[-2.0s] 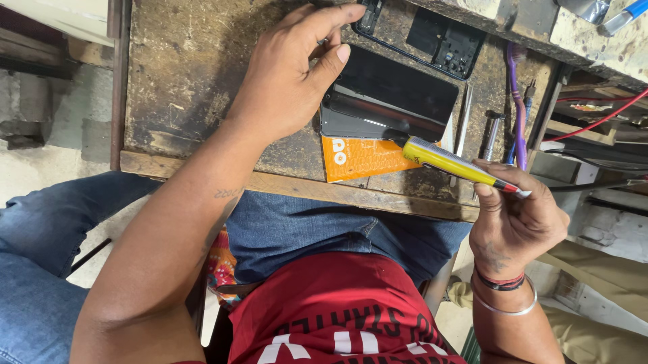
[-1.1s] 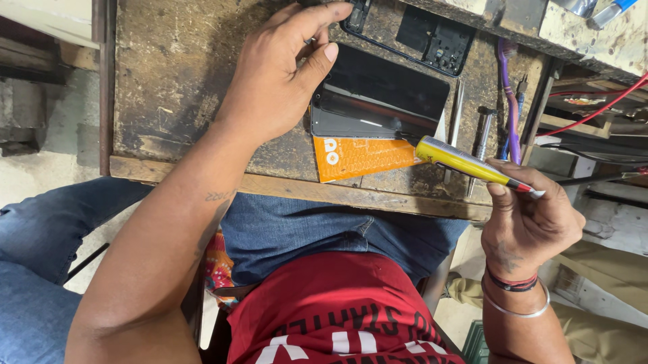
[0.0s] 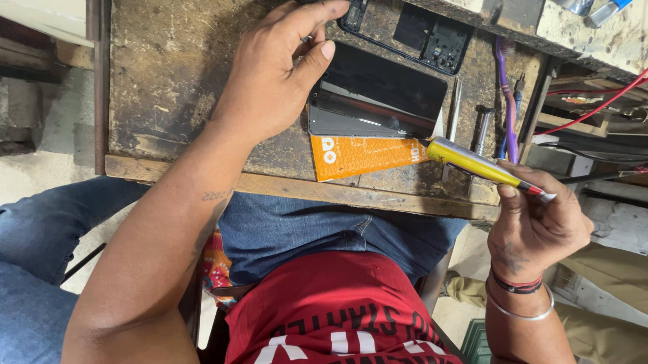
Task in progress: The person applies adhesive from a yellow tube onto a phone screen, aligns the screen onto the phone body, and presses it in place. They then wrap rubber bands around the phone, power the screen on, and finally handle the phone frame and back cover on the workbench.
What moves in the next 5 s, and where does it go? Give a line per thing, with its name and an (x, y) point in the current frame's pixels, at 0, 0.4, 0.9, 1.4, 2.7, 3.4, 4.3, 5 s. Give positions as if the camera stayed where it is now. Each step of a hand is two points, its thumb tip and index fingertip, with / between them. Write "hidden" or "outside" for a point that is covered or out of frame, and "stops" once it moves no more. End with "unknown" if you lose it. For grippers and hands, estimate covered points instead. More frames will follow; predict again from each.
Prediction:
yellow T-7000 glue tube: (480, 167) (477, 165) (524, 169) (577, 175) (562, 85) (580, 92) stops
black phone screen: (379, 89) (398, 89) (420, 89) (417, 82) (422, 93) (419, 98) (410, 102) (406, 106)
right hand: (505, 173)/(520, 170) (501, 170)/(518, 168) (548, 178)/(564, 176) (569, 200)/(564, 193) (533, 110)/(579, 74) (460, 132)/(500, 85) (403, 143)/(428, 56) (402, 147)/(420, 64)

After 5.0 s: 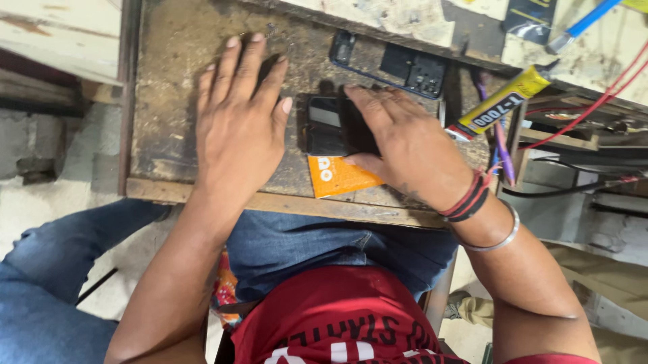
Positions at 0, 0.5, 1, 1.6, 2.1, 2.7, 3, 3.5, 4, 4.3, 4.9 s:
yellow T-7000 glue tube: (498, 104) (498, 104) (498, 104) (498, 104) (498, 104) (468, 170) (413, 203) (421, 253) (408, 272) (400, 271) (397, 273)
small black glue cap: hidden hidden hidden hidden (251, 108) (377, 207) (401, 226) (411, 277) (419, 274) (424, 272) (434, 268)
left hand: (284, 102)/(280, 61) (324, 169)/(317, 82) (324, 165)/(316, 79) (320, 164)/(311, 79) (268, 117)/(244, 96) (385, 213)/(396, 197) (409, 238)/(419, 224) (403, 271)/(414, 259) (406, 271)/(411, 233) (393, 264)/(403, 238) (390, 262)/(398, 242)
right hand: (350, 164)/(352, 86) (352, 164)/(356, 85) (351, 163)/(354, 83) (356, 165)/(364, 83) (503, 125)/(527, 119) (439, 185)/(459, 167) (395, 235)/(432, 201) (424, 282)/(427, 268) (452, 274)/(461, 258) (448, 277)/(450, 240) (439, 271)/(443, 257)

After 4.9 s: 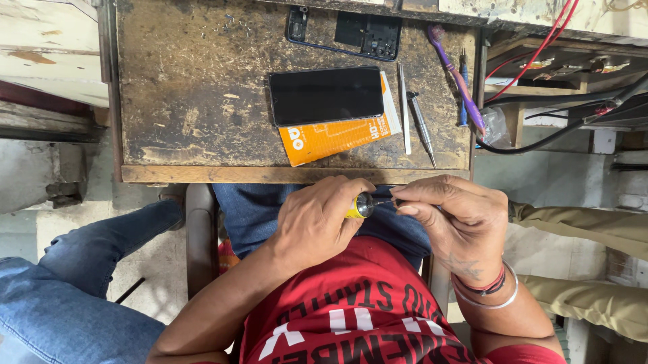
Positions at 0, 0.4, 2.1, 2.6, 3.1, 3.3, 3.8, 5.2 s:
left hand: (363, 210)/(365, 187) (363, 209)/(365, 187) (269, 51)/(274, 28) (281, 153)/(280, 125) (278, 135)/(258, 80) (286, 137)/(258, 50) (285, 134)/(268, 44) (288, 140)/(274, 67)
right hand: (400, 204)/(403, 191) (402, 203)/(403, 191) (416, 144)/(415, 126) (423, 322)/(407, 314) (412, 287)/(411, 260) (385, 141)/(395, 78) (369, 129)/(362, 45) (363, 107)/(367, 64)

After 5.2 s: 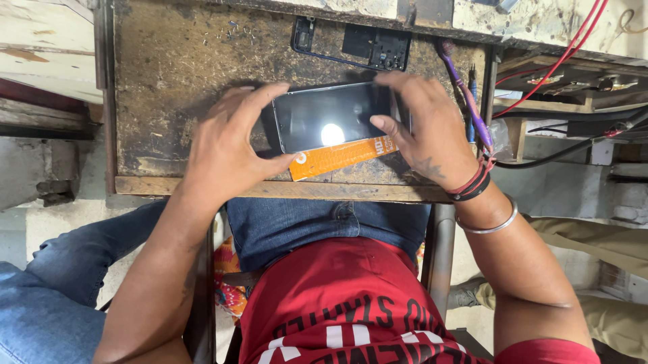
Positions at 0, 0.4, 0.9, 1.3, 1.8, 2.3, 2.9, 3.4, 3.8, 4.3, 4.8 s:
black phone screen: (334, 116) (340, 117) (364, 150) (371, 163) (366, 168) (355, 172) (340, 186) (343, 194) (358, 199) (379, 188) (369, 182)
blue-edged phone body: (334, 119) (340, 112) (366, 138) (372, 150) (369, 154) (358, 156) (342, 169) (344, 185) (365, 192) (385, 173) (373, 166)
left hand: (293, 157)/(281, 84) (295, 159)/(279, 83) (312, 159)/(300, 133) (318, 168)/(305, 144) (320, 173)/(309, 144) (302, 161)/(294, 133) (287, 175)/(280, 152) (333, 198)/(311, 170) (385, 209)/(374, 186) (362, 184)/(375, 167) (361, 201)/(361, 163)
right hand: (372, 125)/(377, 82) (381, 116)/(388, 90) (415, 146)/(430, 125) (420, 157)/(434, 137) (414, 163)/(428, 143) (419, 179)/(412, 156) (406, 191)/(404, 170) (390, 196)/(391, 182) (362, 203)/(362, 195) (360, 201)/(357, 188) (366, 205)/(363, 191)

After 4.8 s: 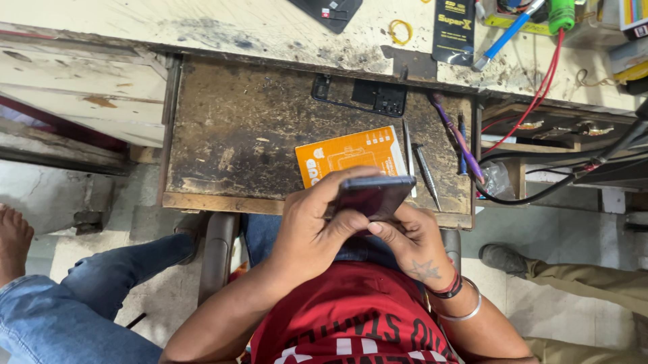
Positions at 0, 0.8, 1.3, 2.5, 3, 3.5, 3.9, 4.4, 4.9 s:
black phone screen: (373, 199) (330, 189) (349, 197) (331, 189) (329, 181) (377, 202) (371, 201) (361, 202) (328, 182)
blue-edged phone body: (376, 185) (335, 178) (349, 197) (331, 189) (332, 177) (377, 200) (371, 200) (361, 202) (328, 182)
left hand: (365, 209)/(365, 180) (332, 202)/(326, 194) (355, 218)/(352, 203) (331, 202)/(327, 191) (326, 199)/(320, 185) (378, 222)/(363, 199) (375, 210)/(363, 196) (355, 192)/(362, 178) (319, 173)/(327, 160)
right hand: (371, 225)/(369, 214) (375, 225)/(383, 197) (362, 230)/(373, 172) (443, 132)/(445, 133) (369, 200)/(369, 187) (382, 206)/(379, 180) (397, 212)/(395, 178) (386, 217)/(398, 168) (363, 254)/(367, 212)

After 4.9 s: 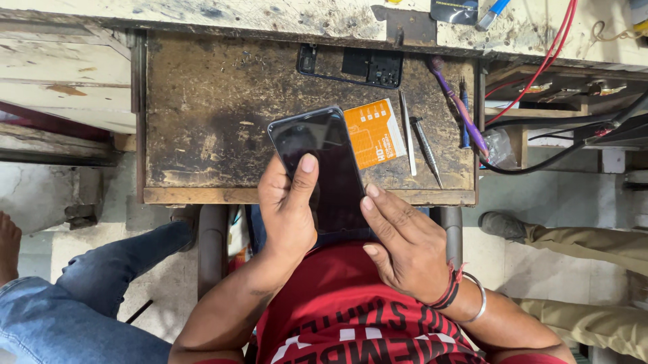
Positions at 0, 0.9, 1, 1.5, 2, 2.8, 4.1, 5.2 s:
black phone screen: (320, 170) (342, 197) (338, 192) (322, 190) (311, 191) (330, 179) (361, 215) (294, 104)
blue-edged phone body: (320, 170) (342, 192) (337, 184) (322, 190) (311, 191) (330, 179) (361, 215) (294, 104)
yellow rubber band: outside outside outside outside outside (369, 158) (380, 217) (338, 176)
left hand: (309, 161)/(318, 145) (343, 204)/(339, 181) (349, 205)/(345, 180) (327, 186)/(321, 166) (320, 187)/(315, 169) (337, 173)/(329, 147) (375, 207)/(373, 178) (310, 96)/(290, 65)
right hand: (361, 243)/(364, 199) (361, 193)/(368, 179) (360, 194)/(366, 180) outside outside (370, 156)/(374, 143) (377, 210)/(369, 148) (372, 297)/(355, 293)

